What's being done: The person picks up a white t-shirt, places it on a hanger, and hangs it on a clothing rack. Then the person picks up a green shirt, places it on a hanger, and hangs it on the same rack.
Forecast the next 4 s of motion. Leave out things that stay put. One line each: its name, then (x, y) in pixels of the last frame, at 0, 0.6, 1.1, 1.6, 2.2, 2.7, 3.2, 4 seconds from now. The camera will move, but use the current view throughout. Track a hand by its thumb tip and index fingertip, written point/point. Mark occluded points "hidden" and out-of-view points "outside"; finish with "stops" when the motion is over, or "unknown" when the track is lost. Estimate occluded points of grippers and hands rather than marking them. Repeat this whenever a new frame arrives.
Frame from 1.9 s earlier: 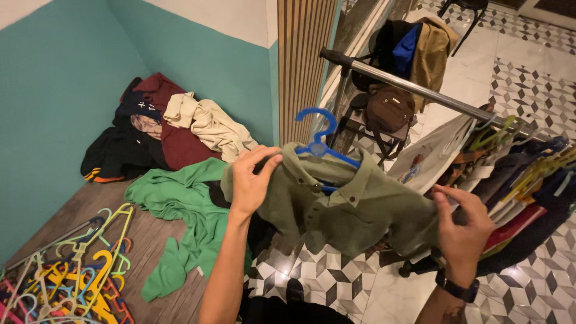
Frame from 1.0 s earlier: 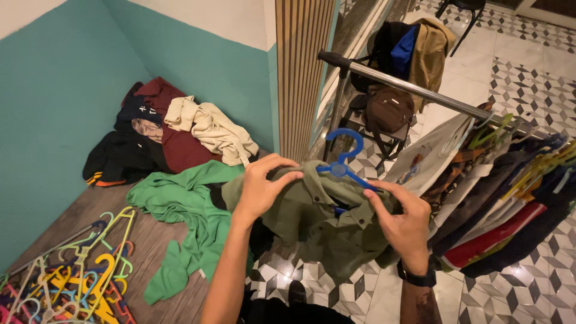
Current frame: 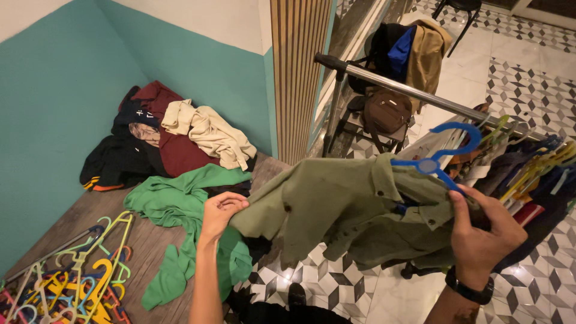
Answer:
olive green collared shirt: (360, 214) (359, 216) (365, 217) (335, 214) (287, 223) (279, 229) (299, 230) (375, 230)
blue plastic hanger: (428, 166) (404, 168) (426, 171) (376, 183) (311, 177) (287, 175) (336, 205) (409, 192)
left hand: (244, 204)/(244, 200) (312, 173)/(301, 146) (260, 204)/(255, 202) (259, 169)/(245, 139) (271, 175)/(269, 167) (254, 179)/(251, 169) (303, 196)/(300, 184) (364, 185)/(370, 165)
right hand: (454, 194)/(464, 189) (430, 194)/(439, 192) (450, 204)/(460, 201) (397, 211)/(406, 209) (348, 229)/(365, 217) (377, 284)/(391, 264) (361, 256)/(374, 243) (424, 247)/(436, 240)

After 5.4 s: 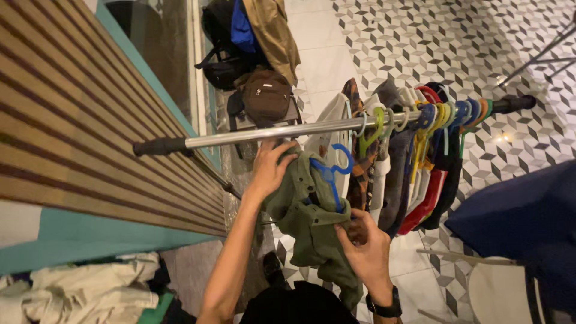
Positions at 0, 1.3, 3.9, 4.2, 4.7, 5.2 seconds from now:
olive green collared shirt: (311, 221) (314, 201) (271, 216) stops
blue plastic hanger: (328, 175) (343, 150) hidden hidden hidden hidden
left hand: (294, 156)/(294, 144) (319, 134)/(326, 122) outside outside outside outside
right hand: (337, 225)/(349, 210) (331, 195)/(345, 183) outside outside outside outside

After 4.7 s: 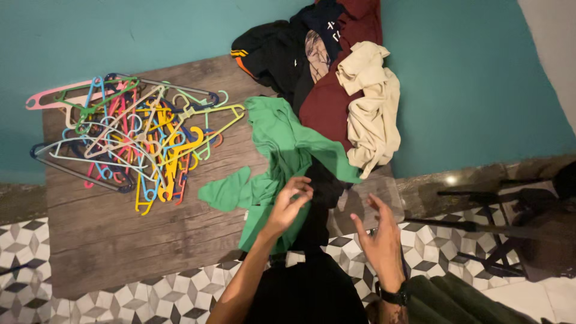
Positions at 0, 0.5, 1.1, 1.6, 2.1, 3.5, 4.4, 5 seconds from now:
bright green shirt: (279, 157) (279, 157) (279, 157) (289, 165) (260, 167) (290, 176) (274, 187) (297, 187)
left hand: (309, 197)/(310, 182) (320, 206)/(298, 186) (302, 172)/(278, 150) (262, 167)/(256, 162) (173, 171)/(176, 163) (255, 184)/(260, 170) (206, 191)/(188, 169) (209, 183)/(214, 168)
right hand: (353, 215)/(373, 193) (354, 195)/(368, 158) (316, 213)/(321, 169) (310, 209)/(317, 166) (306, 205)/(316, 166) (307, 175)/(295, 173) (312, 156)/(307, 154) (351, 155)/(351, 152)

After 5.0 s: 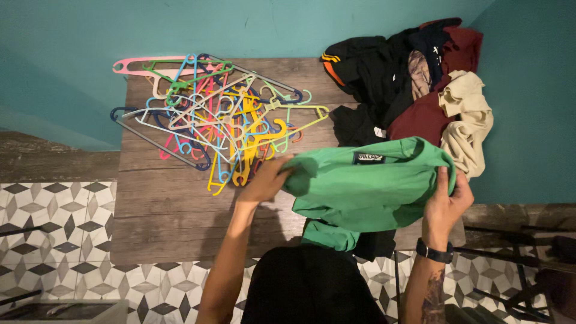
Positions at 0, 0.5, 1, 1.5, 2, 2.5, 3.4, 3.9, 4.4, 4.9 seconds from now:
bright green shirt: (364, 191) (338, 180) (352, 195) (342, 191) (335, 191) stops
lime green plastic hanger: (284, 121) (284, 121) (284, 121) (284, 121) (284, 121) (293, 114) (305, 116) stops
white plastic hanger: (184, 124) (184, 124) (184, 124) (184, 124) (184, 124) (184, 124) (184, 124) (184, 124) (184, 124) (204, 121)
left hand: (290, 171)/(296, 157) (258, 148)/(260, 143) (315, 205)/(309, 180) (301, 183)/(292, 167) (280, 152)/(271, 136) (273, 152)/(272, 140) (284, 144)/(284, 140) (279, 152)/(271, 136) (268, 151)/(254, 143) (265, 153)/(256, 143)
right hand: (443, 169)/(442, 166) (427, 147)/(424, 147) (436, 168)/(435, 161) (404, 170)/(402, 160) (392, 176)/(391, 167) (388, 180)/(386, 171) stops

